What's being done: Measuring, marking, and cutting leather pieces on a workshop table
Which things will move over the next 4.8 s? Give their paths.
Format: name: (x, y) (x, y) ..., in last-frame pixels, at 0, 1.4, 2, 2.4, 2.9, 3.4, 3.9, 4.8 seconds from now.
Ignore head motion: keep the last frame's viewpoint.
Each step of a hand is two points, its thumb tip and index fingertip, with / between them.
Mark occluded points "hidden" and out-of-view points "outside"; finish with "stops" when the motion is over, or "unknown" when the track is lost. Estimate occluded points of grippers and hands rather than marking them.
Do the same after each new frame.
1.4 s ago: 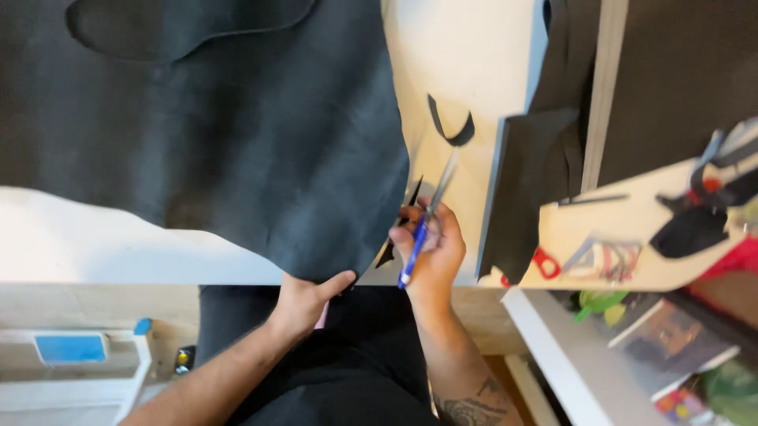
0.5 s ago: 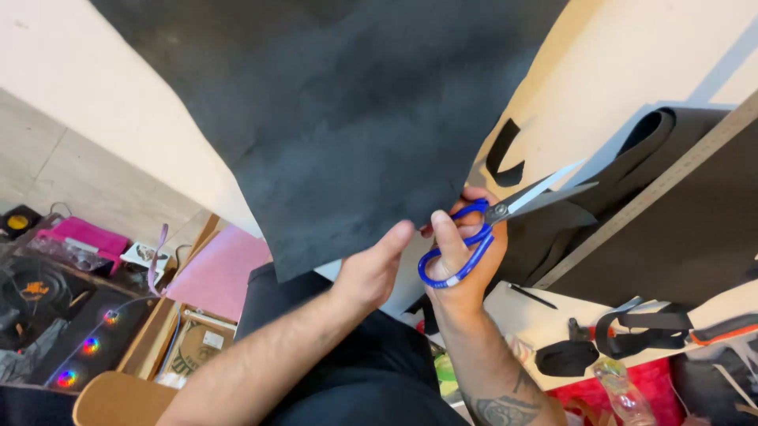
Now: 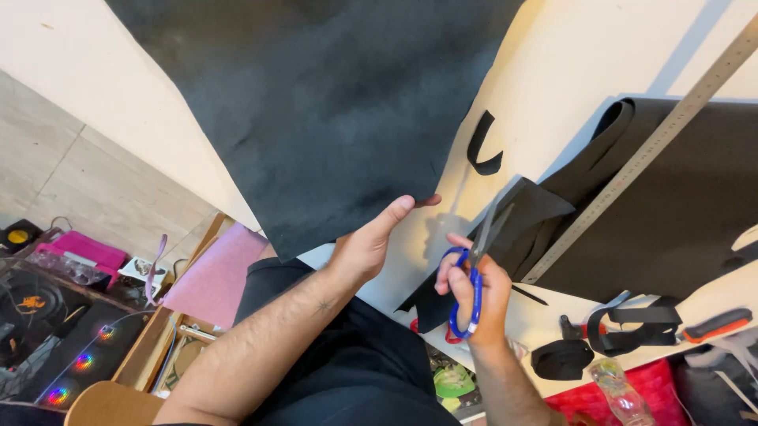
large black leather sheet: (326, 101) (331, 120) (333, 138) (334, 147) (332, 154) stops
blue-handled scissors: (474, 263) (463, 232) (453, 214) (453, 212) (452, 213) (456, 214) (456, 214) (452, 208)
left hand: (408, 194)/(423, 189) (404, 195)/(428, 204) (414, 193)/(432, 197) (416, 199)/(433, 200) (416, 202)/(445, 212) (416, 203)/(438, 210) (418, 200)/(432, 208) (412, 199)/(414, 236)
right hand: (450, 266)/(446, 240) (445, 245)/(448, 242) (436, 215)/(444, 226) (437, 215)/(443, 226) (437, 222)/(434, 213) (439, 215)/(439, 218) (438, 214)/(438, 219) (432, 215)/(442, 226)

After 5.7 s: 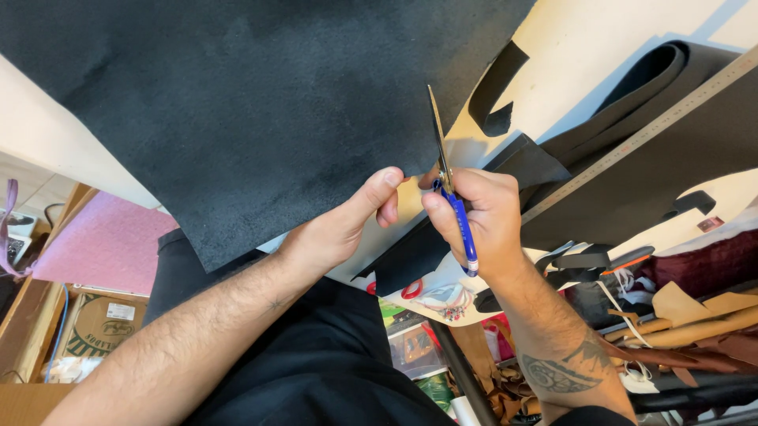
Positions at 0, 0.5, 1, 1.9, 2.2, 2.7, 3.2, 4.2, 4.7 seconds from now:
large black leather sheet: (267, 101) (267, 96) (268, 92) (274, 89) (274, 83) (278, 83) (275, 84) (276, 73) (274, 61)
blue-handled scissors: (445, 182) (447, 184) (445, 174) (447, 172) (448, 170) (445, 150) (446, 146) (446, 144) (441, 121)
left hand: (391, 173)/(392, 220) (389, 173)/(391, 221) (394, 175)/(394, 222) (394, 174)/(397, 224) (397, 177)/(396, 226) (396, 177)/(394, 227) (400, 181)/(399, 229) (401, 183)/(399, 229) (403, 187)/(405, 228)
right hand: (422, 187)/(422, 193) (425, 187)/(423, 196) (425, 182)/(433, 207) (428, 174)/(446, 207) (430, 169)/(451, 211) (421, 161)/(450, 198) (421, 161)/(459, 184) (415, 149)/(455, 196) (408, 127)/(451, 172)

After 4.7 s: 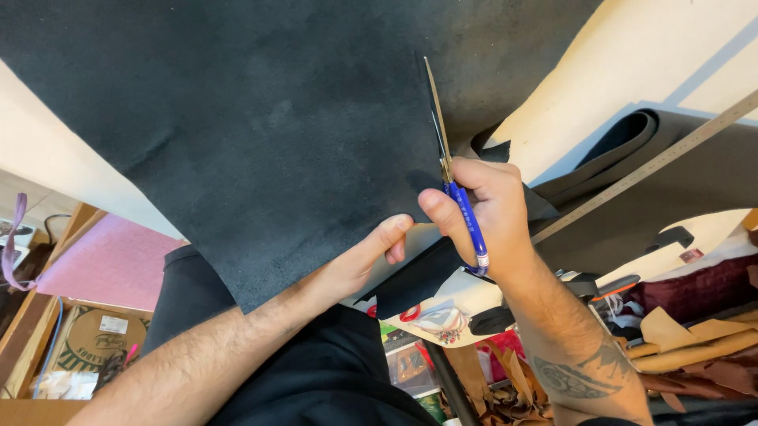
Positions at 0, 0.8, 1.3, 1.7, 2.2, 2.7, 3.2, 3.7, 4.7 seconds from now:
large black leather sheet: (296, 106) (298, 103) (294, 100) (288, 82) (295, 78) (296, 79) (293, 61) (294, 53) (291, 32)
blue-handled scissors: (447, 173) (448, 174) (448, 159) (449, 151) (449, 141) (449, 125) (443, 121) (444, 102) (434, 54)
left hand: (408, 221)/(409, 258) (410, 221)/(408, 257) (406, 219)/(406, 259) (409, 218)/(409, 258) (410, 220)/(409, 259) (412, 226)/(411, 260) (413, 227)/(414, 261) (418, 233)/(419, 261) (419, 242)/(423, 268)
right hand: (419, 179)/(454, 216) (421, 175)/(457, 225) (421, 159)/(457, 207) (419, 158)/(456, 209) (419, 148)/(457, 191) (414, 133)/(449, 181) (414, 126)/(447, 166) (410, 108)/(440, 144) (394, 46)/(429, 107)

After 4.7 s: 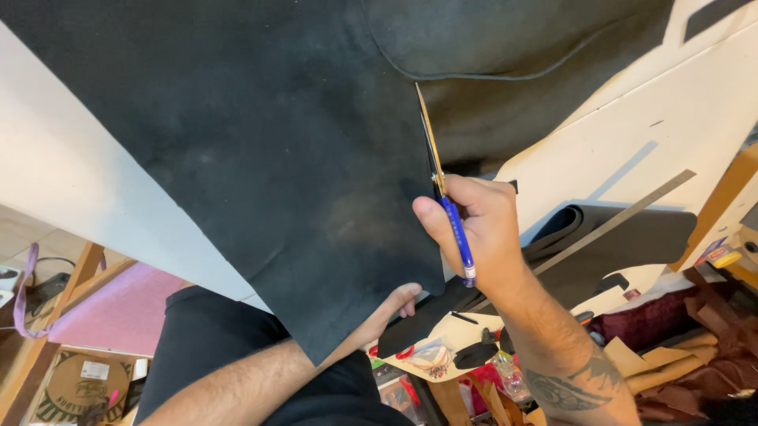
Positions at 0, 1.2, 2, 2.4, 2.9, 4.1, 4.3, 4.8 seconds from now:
large black leather sheet: (314, 124) (332, 134) (351, 166) (360, 208) (318, 199) (309, 176) (300, 160) (359, 206)
blue-handled scissors: (441, 189) (472, 345) (420, 293) stops
left hand: (415, 289)/(419, 310) (410, 270)/(406, 305) (354, 266)/(396, 254) (368, 263)/(371, 290) (349, 270)/(358, 290) (366, 271)/(372, 301) (366, 272)/(377, 284) (362, 325)/(360, 296)
right hand: (421, 193)/(438, 221) (463, 350)/(457, 319) (418, 312)/(452, 304) (432, 345)/(444, 334) (414, 354)/(418, 345) (389, 353)/(424, 333) (396, 353)/(423, 335) (407, 362)/(420, 353)

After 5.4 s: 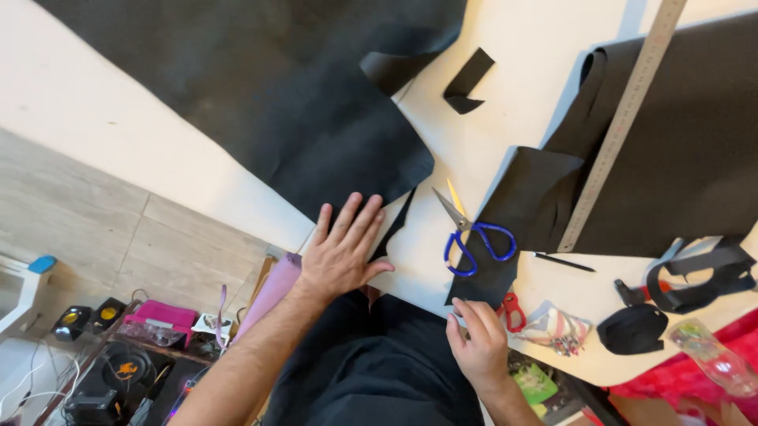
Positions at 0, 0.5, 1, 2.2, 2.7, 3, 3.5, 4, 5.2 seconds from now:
large black leather sheet: (261, 65) (267, 72) (271, 68) (276, 5) stops
blue-handled scissors: (467, 228) (467, 228) (467, 228) (467, 228) (467, 228) (467, 228) (467, 228) (468, 227) (285, 292)
left hand: (397, 269)/(383, 210) (392, 274)/(387, 214) (394, 275)/(389, 216) (286, 266)/(298, 227) (184, 126)/(178, 80) (201, 124)/(191, 82) (192, 135)/(174, 90) (198, 128)/(183, 83) outside
right hand: (453, 312)/(454, 301) (440, 310)/(441, 301) (437, 311)/(438, 302) (518, 227)/(516, 219) unknown

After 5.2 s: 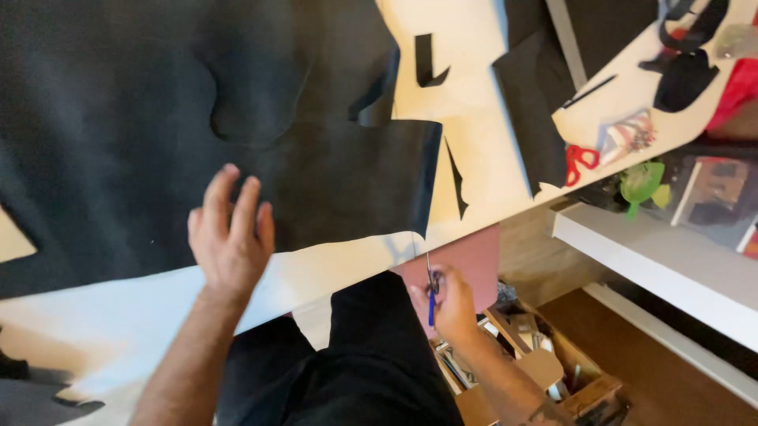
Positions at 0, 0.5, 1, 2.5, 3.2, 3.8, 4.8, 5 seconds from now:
blue-handled scissors: (432, 288) (567, 50) (550, 210) (296, 339) (294, 335) (295, 333) (486, 258) (490, 190)
steel ruler: (565, 35) (552, 7) (536, 145) (245, 229) (249, 224) (249, 221) (280, 244) (282, 250)
long thin black leather strip: (243, 144) (94, 207) outside outside outside outside hidden hidden
right hand: (413, 287)/(430, 270) (561, 22)/(573, 13) (557, 167)/(556, 174) (266, 333)/(287, 324) (266, 330)/(286, 321) (268, 328)/(288, 320) (465, 259)/(492, 248) (476, 197)/(503, 179)

